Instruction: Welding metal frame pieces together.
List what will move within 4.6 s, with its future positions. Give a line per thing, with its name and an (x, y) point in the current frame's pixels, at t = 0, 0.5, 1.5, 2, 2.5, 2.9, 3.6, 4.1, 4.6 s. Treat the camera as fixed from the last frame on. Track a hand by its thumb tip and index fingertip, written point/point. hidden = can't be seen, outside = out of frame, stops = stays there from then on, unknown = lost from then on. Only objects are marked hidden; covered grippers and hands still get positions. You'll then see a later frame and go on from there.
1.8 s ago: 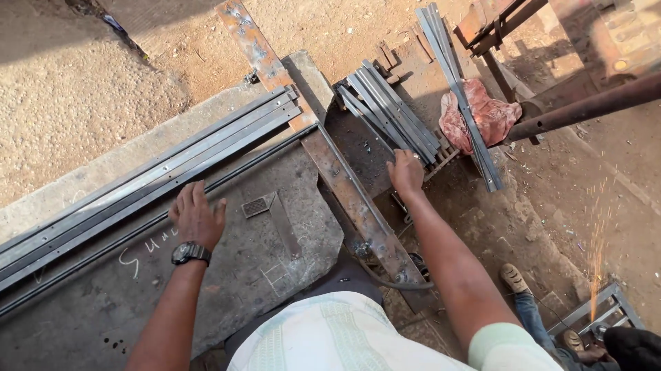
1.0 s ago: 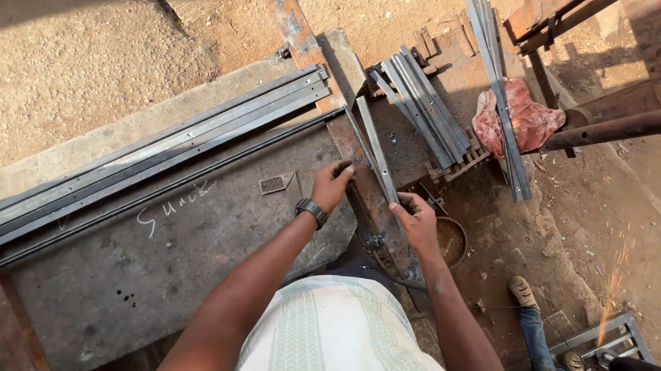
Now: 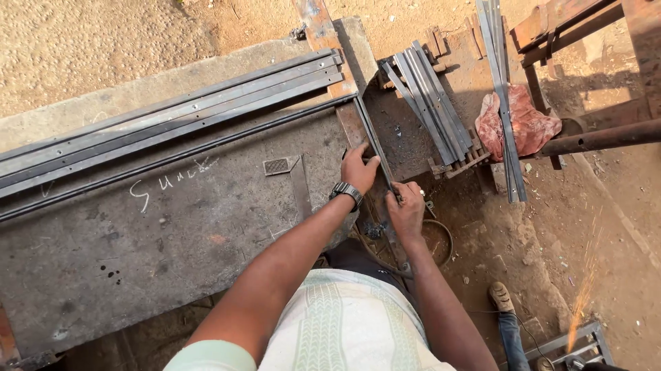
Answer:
blue and black welding electrode holder: hidden hidden (416, 254) (507, 263) (525, 238) (463, 195) (419, 178) stops
left hand: (377, 157)/(367, 144) (377, 153)/(369, 140) (370, 144)/(362, 138) stops
right hand: (391, 192)/(394, 184) (389, 190)/(394, 180) (422, 241)/(410, 246) (484, 265)/(489, 256) (499, 274)/(519, 237) (452, 219)/(465, 188) (390, 222)/(422, 190) stops

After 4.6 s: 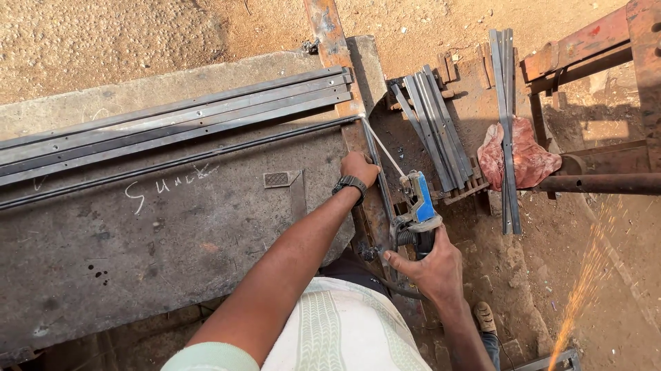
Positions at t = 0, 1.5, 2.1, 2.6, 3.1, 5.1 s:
blue and black welding electrode holder: (421, 213) (423, 214) (425, 212) (424, 212) (520, 279) (451, 284)
right hand: (387, 256)/(424, 224) (389, 256)/(423, 224) (390, 253)/(425, 222) (389, 253)/(425, 221) (486, 274)/(515, 260) outside

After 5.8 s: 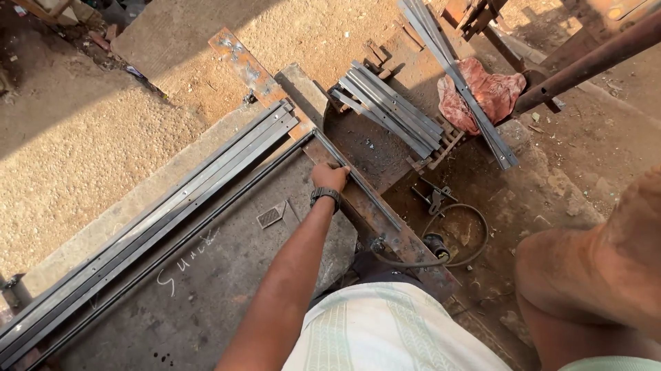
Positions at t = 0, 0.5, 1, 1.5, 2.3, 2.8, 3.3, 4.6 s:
long flat steel bar: hidden hidden hidden (156, 235) (161, 241) (155, 261) (161, 260) (182, 252)
short flat steel bar: hidden hidden hidden hidden hidden hidden (352, 129) (375, 123)
left hand: (346, 168)/(342, 170) (346, 164)/(340, 168) (340, 173)/(333, 174) (171, 229)/(155, 219) (166, 245)/(163, 244) (170, 258)/(170, 256) (182, 256)/(174, 260) (193, 250)/(184, 245)
right hand: (559, 106)/(581, 61) (562, 67)/outside (423, 130)/(454, 56) (373, 238)/(379, 225) (261, 210)/(245, 184) (268, 189)/(255, 183) (275, 184)/(258, 180) (401, 162)/(407, 148)

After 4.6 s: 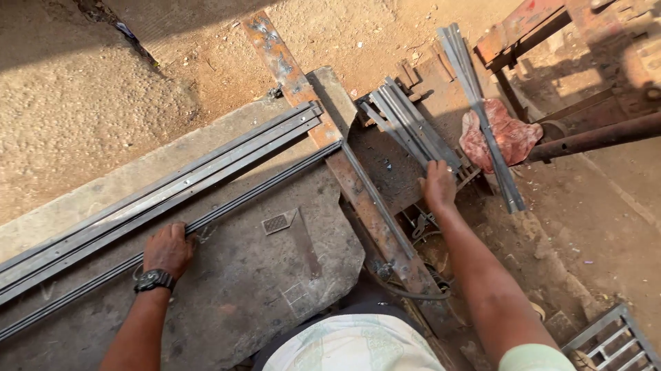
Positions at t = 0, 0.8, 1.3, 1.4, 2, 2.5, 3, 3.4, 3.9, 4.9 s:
long flat steel bar: (178, 235) (169, 249) (168, 241) (168, 240) (167, 240) (167, 241) (169, 241) stops
short flat steel bar: (404, 139) (390, 192) (372, 198) (370, 196) (364, 191) stops
left hand: (192, 234)/(181, 228) (228, 229)/(208, 203) (218, 216)/(212, 208) (217, 217)/(212, 207) (249, 205)/(234, 195) (276, 184)/(266, 181) (282, 182)/(267, 183) (369, 215)/(361, 210) (368, 204)/(364, 205) (380, 212)/(371, 211)
right hand: (417, 181)/(426, 168) (415, 239)/(415, 232) (394, 244)/(395, 233) (390, 243)/(392, 230) (382, 238)/(381, 225) (383, 237)/(381, 225) (384, 236)/(381, 225) (385, 235)/(382, 223) (387, 246)/(392, 224) (438, 260)/(445, 259)

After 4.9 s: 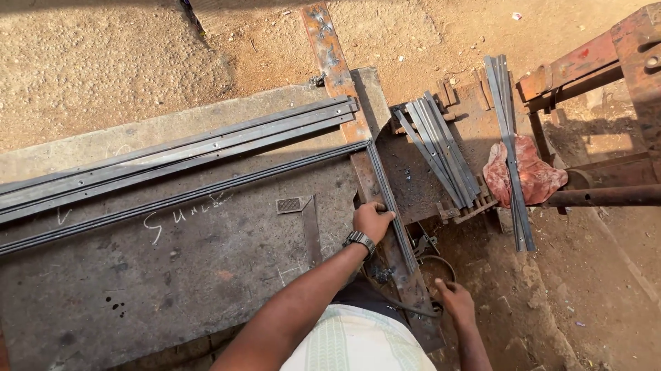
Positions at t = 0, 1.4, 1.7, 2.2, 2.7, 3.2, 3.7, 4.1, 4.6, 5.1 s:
blue and black welding electrode holder: (438, 299) (489, 277) (435, 239) (429, 232) (428, 233) (427, 233) (427, 232) (466, 244) (509, 304) (426, 306)
left hand: (393, 214)/(384, 211) (389, 210)/(374, 190) stops
right hand: (439, 276)/(446, 277) (466, 292)/(486, 268) (405, 280)/(441, 249) (400, 273)/(434, 241) (399, 273)/(434, 233) (400, 273)/(434, 233) (400, 273)/(434, 237) (425, 267)/(458, 241) (501, 297)/(518, 302) (412, 291)/(407, 297)

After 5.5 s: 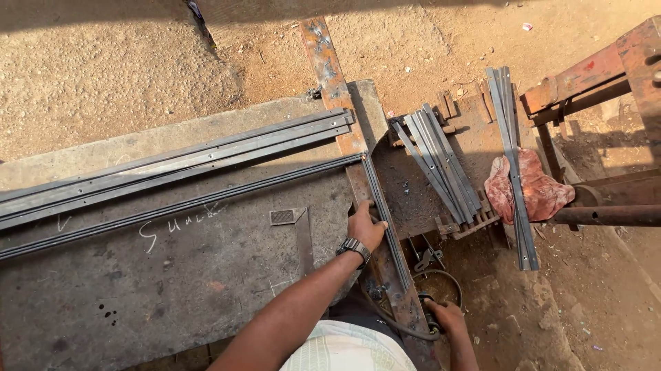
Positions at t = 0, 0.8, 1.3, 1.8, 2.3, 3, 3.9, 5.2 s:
long flat steel bar: (178, 150) (174, 158) (173, 153) (170, 192) (164, 214) (164, 209) (183, 204) (171, 203)
short flat steel bar: hidden (415, 168) (415, 168) (415, 168) (415, 168) (415, 168) (417, 163) (369, 199)
left hand: (385, 224)/(371, 204) (181, 167)/(169, 148) (181, 156)/(176, 152) (177, 195)/(176, 192) (182, 218)/(182, 213) (184, 216)/(177, 214) (182, 207)/(185, 192) (194, 205)/(182, 180)
right hand: (425, 300)/(429, 308) (419, 266)/(429, 254) (434, 271)/(449, 257) (312, 211)/(312, 185) (303, 184)/(294, 179) (296, 182)/(297, 178) (423, 196)/(434, 186) (380, 244)/(383, 237)

